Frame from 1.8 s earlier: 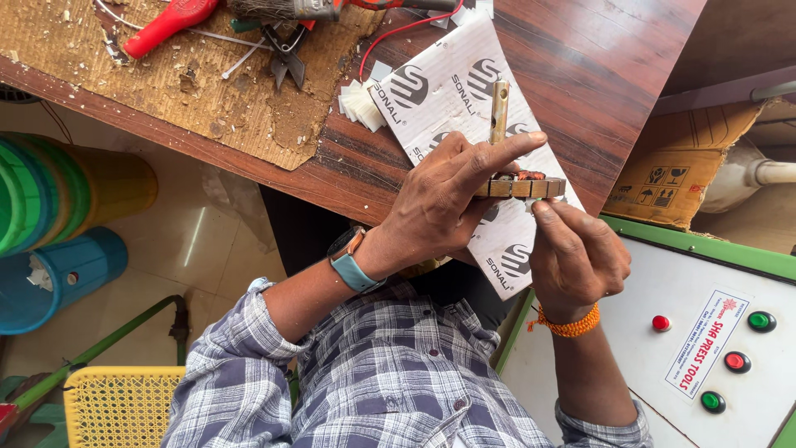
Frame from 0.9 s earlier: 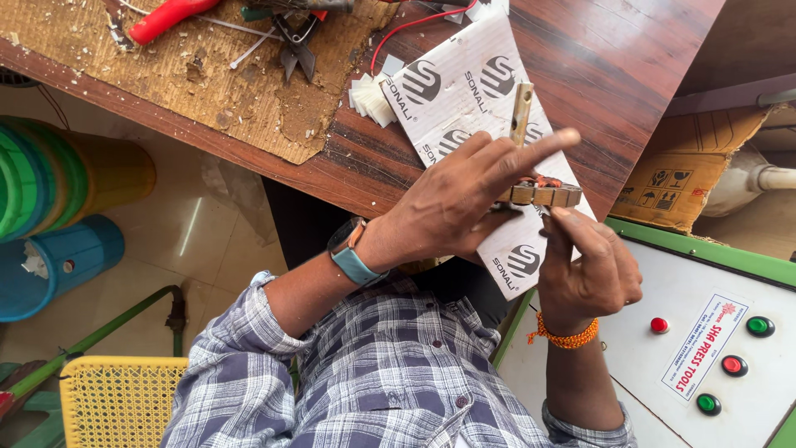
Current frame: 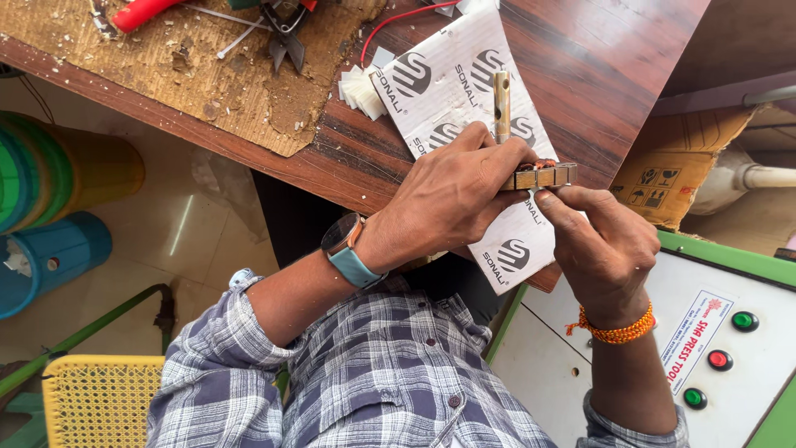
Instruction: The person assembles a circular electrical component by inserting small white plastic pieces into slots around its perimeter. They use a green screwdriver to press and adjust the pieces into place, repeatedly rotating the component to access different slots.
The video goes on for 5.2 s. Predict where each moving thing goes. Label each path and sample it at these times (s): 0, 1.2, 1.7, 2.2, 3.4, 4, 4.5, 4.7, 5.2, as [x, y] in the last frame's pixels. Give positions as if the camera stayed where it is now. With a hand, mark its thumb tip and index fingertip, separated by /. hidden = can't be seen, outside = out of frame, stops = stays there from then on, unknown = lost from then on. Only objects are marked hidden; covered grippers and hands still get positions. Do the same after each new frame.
round motor stator with metal shaft: [529, 177] [509, 187] [510, 180] [520, 204] [569, 157] [543, 121] [551, 133] [574, 150] [563, 159]
left hand: [525, 202]/[525, 160] [499, 206]/[519, 169] [505, 209]/[513, 154] [508, 219]/[510, 175] [557, 176]/[532, 144] [513, 134]/[467, 84] [513, 153]/[504, 107] [556, 164]/[558, 120] [559, 171]/[559, 133]
right hand: [552, 198]/[545, 195] [507, 205]/[550, 194] [503, 202]/[535, 165] [514, 211]/[546, 176] [562, 189]/[591, 152] [601, 140]/[608, 114] [600, 156]/[628, 116] [579, 175]/[624, 131] [564, 175]/[585, 132]

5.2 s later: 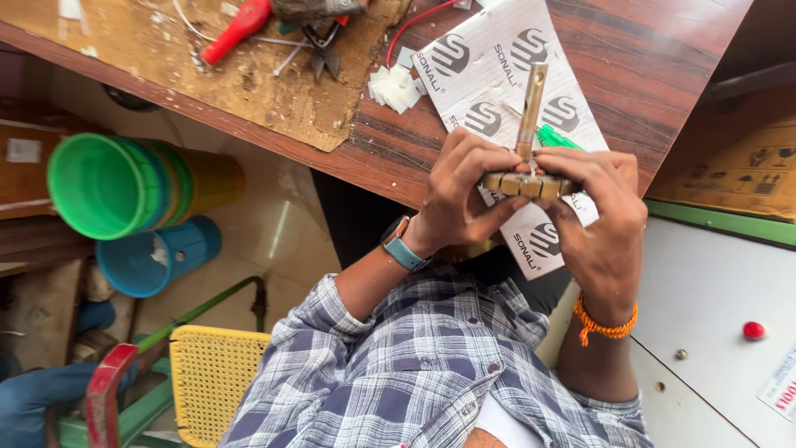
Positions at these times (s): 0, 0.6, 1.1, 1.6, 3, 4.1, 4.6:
round motor stator with metal shaft: [529, 184] [528, 178] [534, 176] [529, 177] [525, 128] [535, 123] [530, 165]
green screwdriver: [547, 136] [547, 136] [547, 136] [547, 136] [581, 162] [619, 218] [702, 248]
left hand: [529, 195]/[518, 160] [525, 210]/[521, 174] [530, 209]/[524, 174] [528, 199]/[519, 166] [507, 146]/[507, 87] [529, 127]/[526, 72] [519, 186]/[540, 145]
right hand: [537, 198]/[545, 157] [538, 210]/[547, 174] [537, 207]/[552, 175] [549, 209]/[550, 168] [581, 174]/[594, 144] [602, 224]/[622, 189] [669, 253]/[724, 199]

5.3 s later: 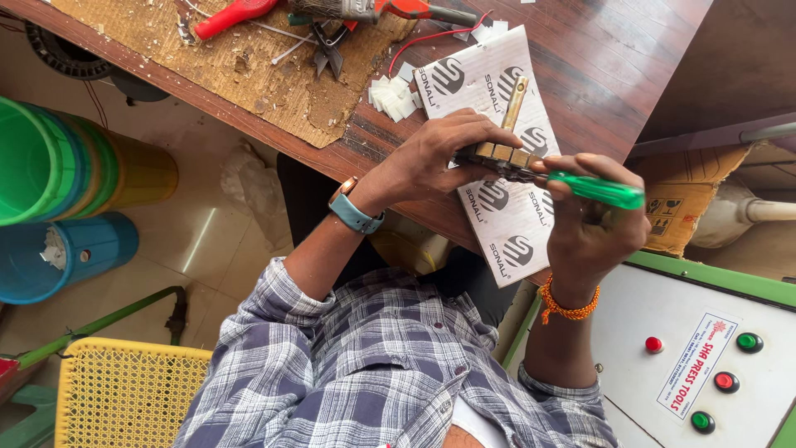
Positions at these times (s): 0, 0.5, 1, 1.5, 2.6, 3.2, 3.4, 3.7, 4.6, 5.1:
round motor stator with metal shaft: [500, 158] [503, 155] [507, 150] [516, 148] [517, 148] [509, 142] [510, 139] [506, 142] [509, 159] [528, 163]
green screwdriver: [582, 185] [577, 204] [621, 181] [604, 190] [596, 186] [591, 174] [584, 188] [577, 201] [584, 51] [584, 51]
left hand: [496, 181]/[523, 139] [499, 174]/[525, 144] [504, 173]/[523, 137] [506, 174]/[527, 133] [516, 166]/[540, 131] [509, 158]/[534, 127] [508, 155]/[528, 123] [502, 150]/[519, 122] [510, 166]/[537, 142] [517, 169]/[558, 146]
right hand: [553, 177]/[586, 158] [550, 192]/[572, 172] [618, 185]/[629, 156] [609, 188]/[622, 163] [605, 184]/[614, 163] [580, 158]/[599, 144] [566, 161]/[581, 155] [544, 173]/[565, 165] [539, 180]/[543, 132] [544, 187]/[534, 141]

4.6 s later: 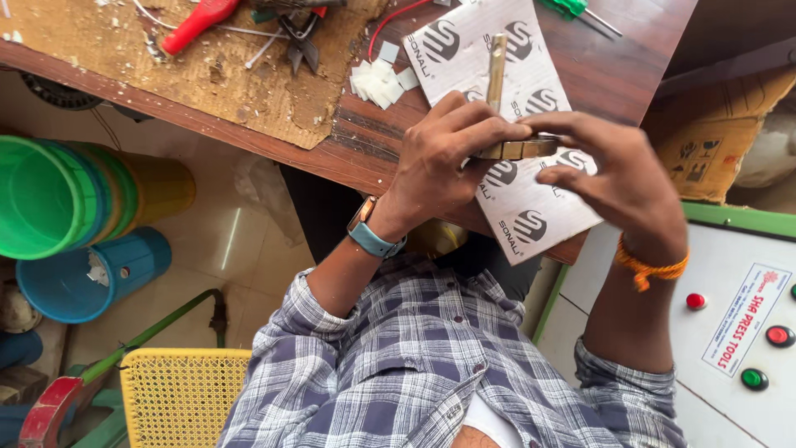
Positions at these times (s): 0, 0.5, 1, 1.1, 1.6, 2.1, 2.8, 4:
round motor stator with metal shaft: [504, 146] [524, 148] [520, 153] [516, 153] [510, 148] [520, 118] [542, 133] [576, 130]
left hand: [506, 152]/[531, 125] [513, 154]/[555, 127] [513, 176]/[537, 123] [506, 175]/[529, 126] [490, 169]/[500, 118] [391, 89]/[373, 81] [404, 57]/[401, 41] [411, 37]/[405, 40]
right hand: [540, 164]/[539, 110] [546, 170]/[530, 121] [543, 171]/[529, 129] [541, 171]/[526, 125] [535, 171]/[516, 127] [559, 126]/[552, 103] [560, 122]/[555, 83] [716, 171]/[668, 128]

